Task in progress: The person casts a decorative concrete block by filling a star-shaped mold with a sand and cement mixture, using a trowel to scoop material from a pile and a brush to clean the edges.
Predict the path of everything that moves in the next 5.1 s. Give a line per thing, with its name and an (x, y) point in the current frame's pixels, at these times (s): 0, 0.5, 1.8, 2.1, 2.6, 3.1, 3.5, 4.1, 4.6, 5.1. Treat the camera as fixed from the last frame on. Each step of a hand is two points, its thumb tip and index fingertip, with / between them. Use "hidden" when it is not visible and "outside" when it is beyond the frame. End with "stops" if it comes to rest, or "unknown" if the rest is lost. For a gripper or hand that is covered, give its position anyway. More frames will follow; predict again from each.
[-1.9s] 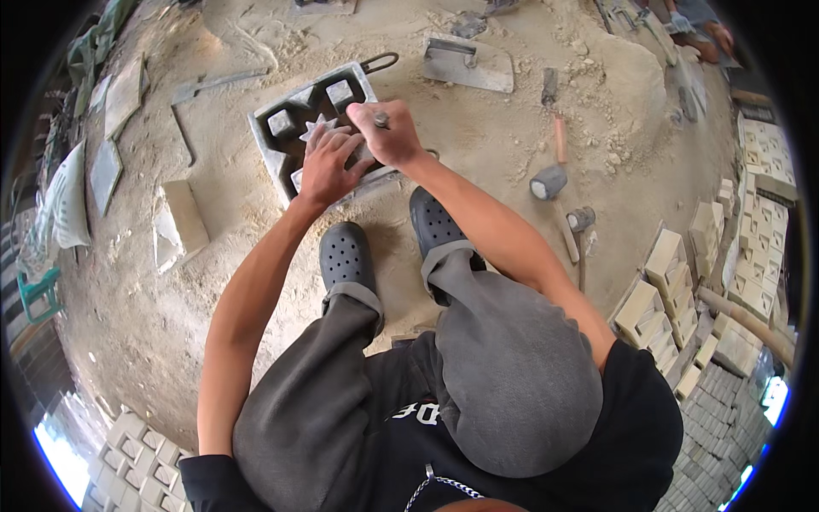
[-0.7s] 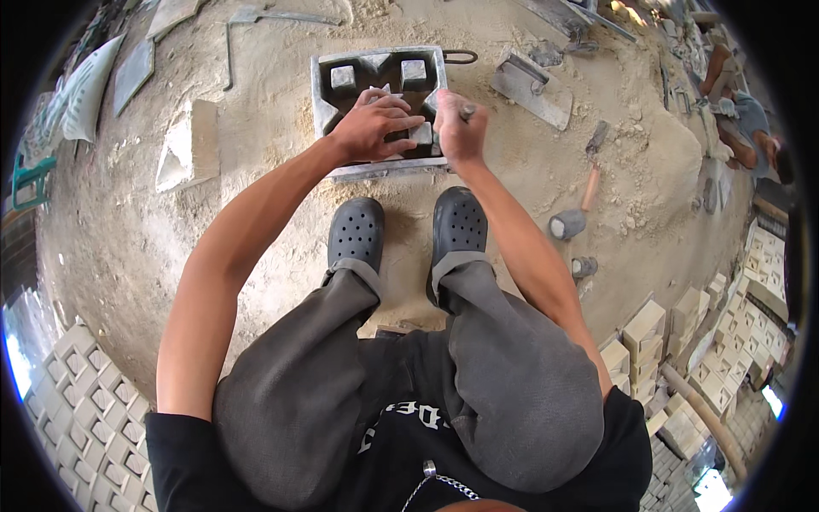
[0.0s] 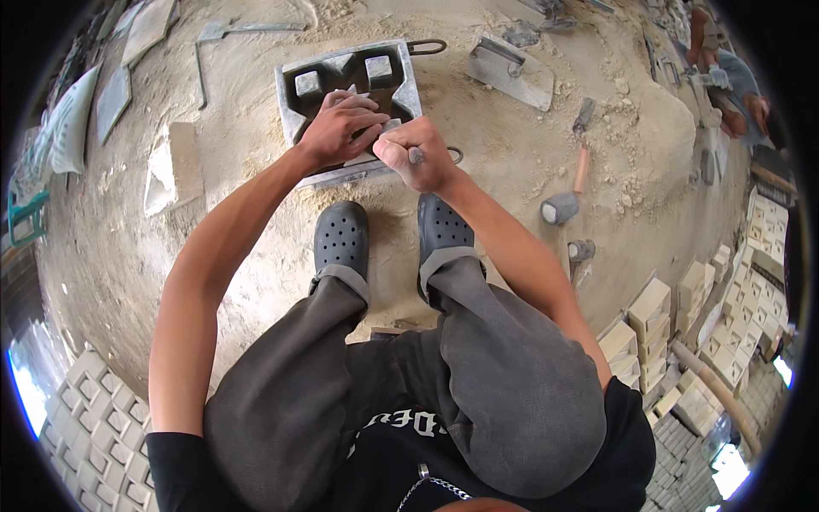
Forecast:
metal tamper with green-wrapped handle: (411, 154) (450, 94) (402, 114) (417, 76) (405, 101) (401, 90) (394, 71) (399, 64) (399, 76) (389, 73)
left hand: (377, 133)/(385, 122) (383, 133)/(380, 127) (378, 174)/(402, 152) (377, 169)/(401, 148) (381, 175)/(399, 147) (378, 169)/(398, 147) (380, 164)/(400, 144) (378, 163)/(399, 143) (383, 162)/(404, 141) (376, 165)/(398, 144)
right hand: (377, 148)/(392, 162) (469, 53)/(472, 99) (382, 89)/(401, 112) (433, 24)/(442, 69) (400, 68)/(402, 100) (391, 52)/(398, 85) (389, 27)/(416, 64) (385, 20)/(405, 56) (380, 51)/(398, 77) (366, 46)/(393, 69)

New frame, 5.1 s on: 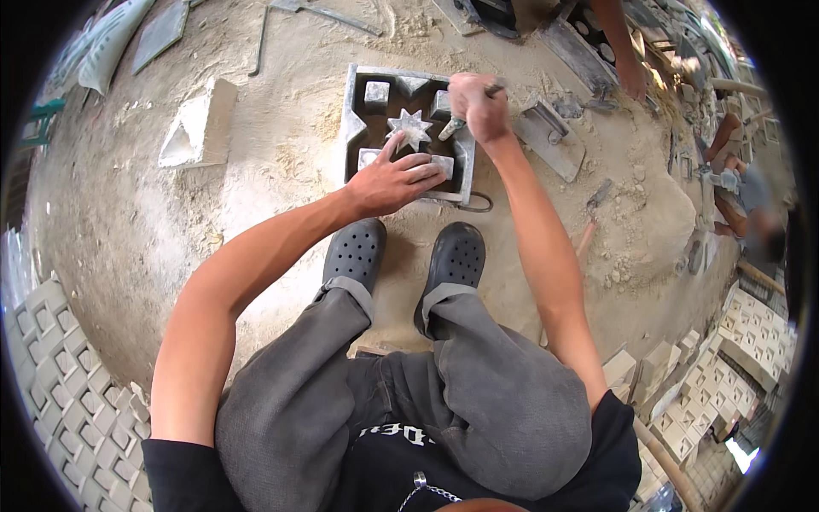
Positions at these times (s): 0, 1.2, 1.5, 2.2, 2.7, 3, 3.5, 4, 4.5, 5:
metal tamper with green-wrapped handle: (467, 111) (469, 139) (469, 133) (486, 101) (468, 106) (460, 110) (474, 125) (467, 114) (462, 129) (466, 116)
left hand: (416, 189)/(443, 176) (418, 194)/(442, 176) (421, 194)/(446, 177) (418, 193)/(446, 176) (420, 192)/(448, 175) (421, 194)/(448, 175) (430, 154)/(449, 84) (411, 157)/(459, 104) (411, 147)/(463, 99) (405, 148)/(452, 99)
right hand: (456, 79)/(472, 109) (470, 98)/(468, 138) (457, 109)/(455, 140) (495, 59)/(494, 101) (455, 83)/(465, 112) (444, 91)/(452, 114) (481, 89)/(467, 113) (468, 86)/(457, 104) (455, 97)/(446, 116) (466, 90)/(455, 111)

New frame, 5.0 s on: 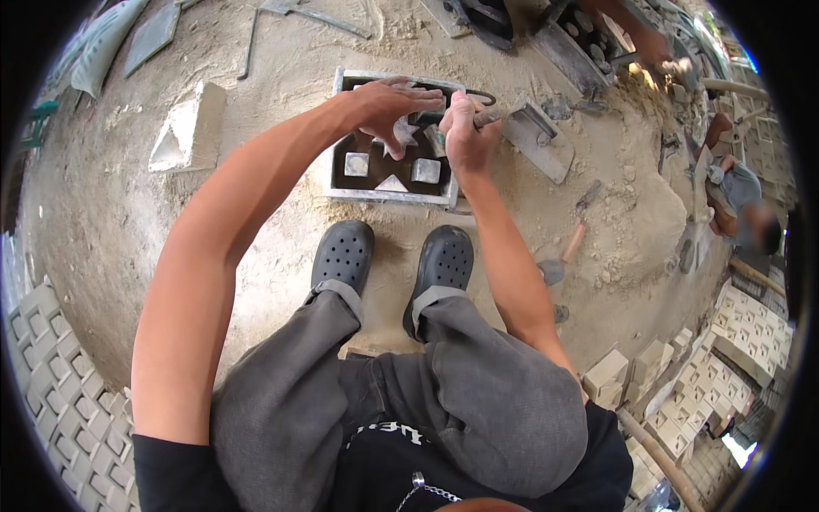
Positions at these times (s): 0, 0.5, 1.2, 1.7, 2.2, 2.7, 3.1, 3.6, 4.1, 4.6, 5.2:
metal tamper with green-wrapped handle: (454, 120) (523, 104) (476, 93) (472, 103) (499, 77) (456, 82) (466, 78) (465, 80) (479, 69) (422, 84) (437, 81)
left hand: (393, 153)/(441, 103) (430, 158)/(445, 100) (434, 169)/(439, 102) (426, 166)/(441, 103) (454, 177)/(439, 108) (472, 196)/(460, 126) (469, 193)/(459, 132) (470, 191)/(463, 131) (468, 193)/(460, 136) (472, 185)/(466, 136) (468, 184)/(463, 137)
right hand: (455, 95)/(444, 116) (557, 68)/(542, 97) (475, 63)/(469, 89) (476, 74)/(467, 95) (513, 36)/(509, 73) (447, 46)/(458, 78) (461, 41)/(473, 71) (450, 52)/(464, 77) (490, 22)/(487, 58) (403, 42)/(418, 80) (433, 41)/(439, 78)

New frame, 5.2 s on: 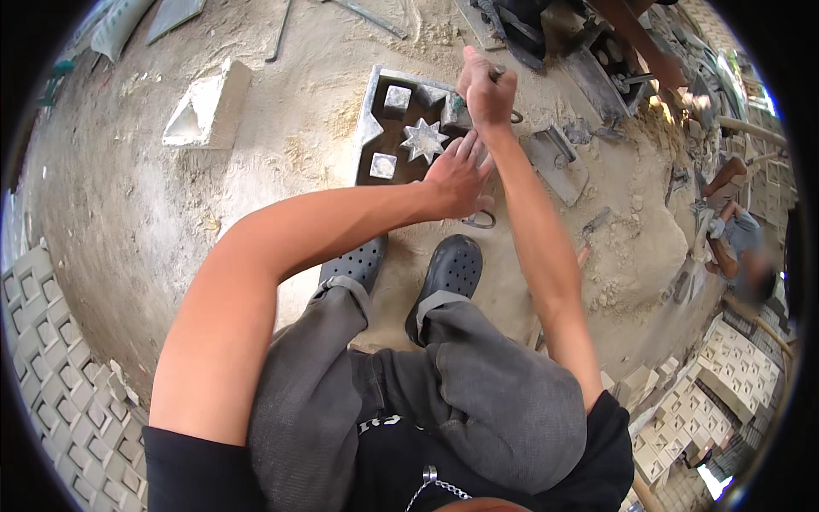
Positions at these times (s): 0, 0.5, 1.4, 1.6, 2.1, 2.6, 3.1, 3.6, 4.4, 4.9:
metal tamper with green-wrapped handle: (473, 93) (472, 104) (451, 81) (443, 84) (449, 86) (444, 85) (455, 74) (419, 100) (402, 118) (404, 125)
left hand: (486, 197)/(486, 150) (419, 154)/(399, 87) (421, 151)/(396, 83) (420, 157)/(394, 90) (421, 150)/(397, 83) (422, 155)/(396, 85) (392, 158)/(359, 98) (391, 164)/(377, 115) (391, 176)/(380, 107) (396, 181)/(370, 109)
right hand: (475, 53)/(476, 90) (466, 70)/(471, 104) (435, 46)/(435, 75) (432, 53)/(434, 81) (439, 53)/(433, 79) (446, 54)/(439, 78) (458, 28)/(449, 70) (411, 69)/(409, 99) (382, 99)/(386, 115) (371, 100)/(390, 128)

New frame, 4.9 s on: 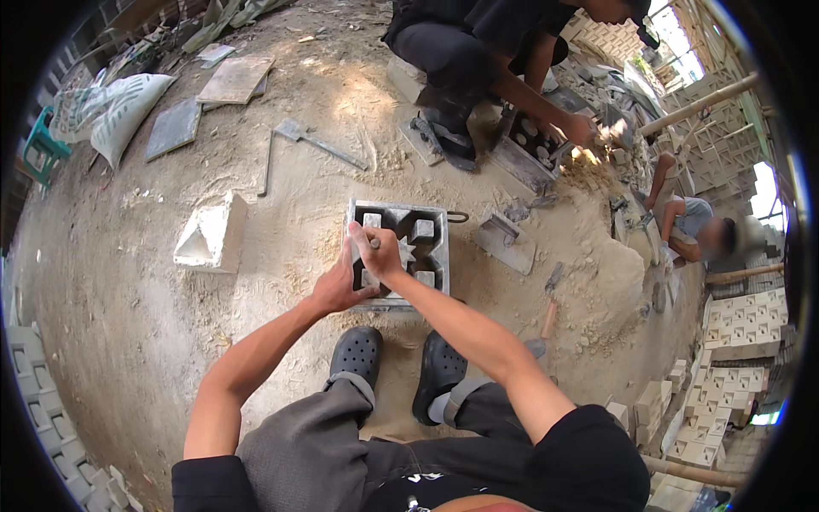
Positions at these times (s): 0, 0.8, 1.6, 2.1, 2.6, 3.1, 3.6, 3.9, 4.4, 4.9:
metal tamper with green-wrapped handle: (374, 244) (386, 248) (395, 264) (398, 257) (408, 263) (376, 264) (361, 258) (365, 262) (383, 286) (396, 272)
left hand: (375, 292)/(344, 236) (369, 314)/(341, 239) (369, 316)/(339, 239) (352, 304)/(347, 241) (338, 299)/(351, 244) (335, 263)/(350, 246) (338, 260)/(346, 243) (346, 257)/(345, 244) (368, 271)/(348, 240) (366, 276)/(338, 236)
right hand: (347, 228)/(364, 249) (374, 221)/(375, 246) (387, 241)/(390, 267) (398, 241)/(392, 264) (414, 230)/(409, 260) (387, 225)/(379, 258) (345, 238)/(348, 262) (350, 244)/(352, 267) (364, 278)/(376, 291) (393, 237)/(401, 264)

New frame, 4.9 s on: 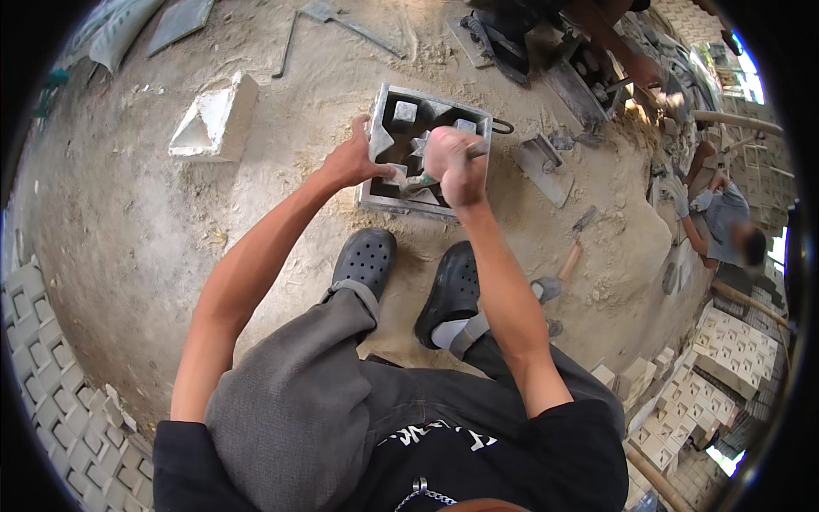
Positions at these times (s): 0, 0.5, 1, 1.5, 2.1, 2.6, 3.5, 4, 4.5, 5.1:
metal tamper with green-wrapped handle: (438, 172) (415, 142) (419, 141) (435, 154) (446, 171) (456, 184) (435, 174) (526, 149) (532, 245) (451, 241)
left hand: (394, 172)/(367, 124) (398, 183)/(378, 155) (391, 180)/(380, 153) (394, 177)/(384, 152) (393, 177)/(383, 153) (398, 179)/(385, 153) (389, 178)/(378, 157) (423, 170)/(424, 109) (512, 266)/(510, 241) (439, 257)/(427, 249)
right hand: (441, 130)/(444, 164) (403, 117)/(409, 143) (412, 109)/(418, 140) (437, 124)/(436, 153) (443, 149)/(438, 173) (460, 153)/(446, 172) (414, 162)/(421, 178) (542, 107)/(546, 139) (544, 221)/(531, 221) (557, 267)/(562, 272)

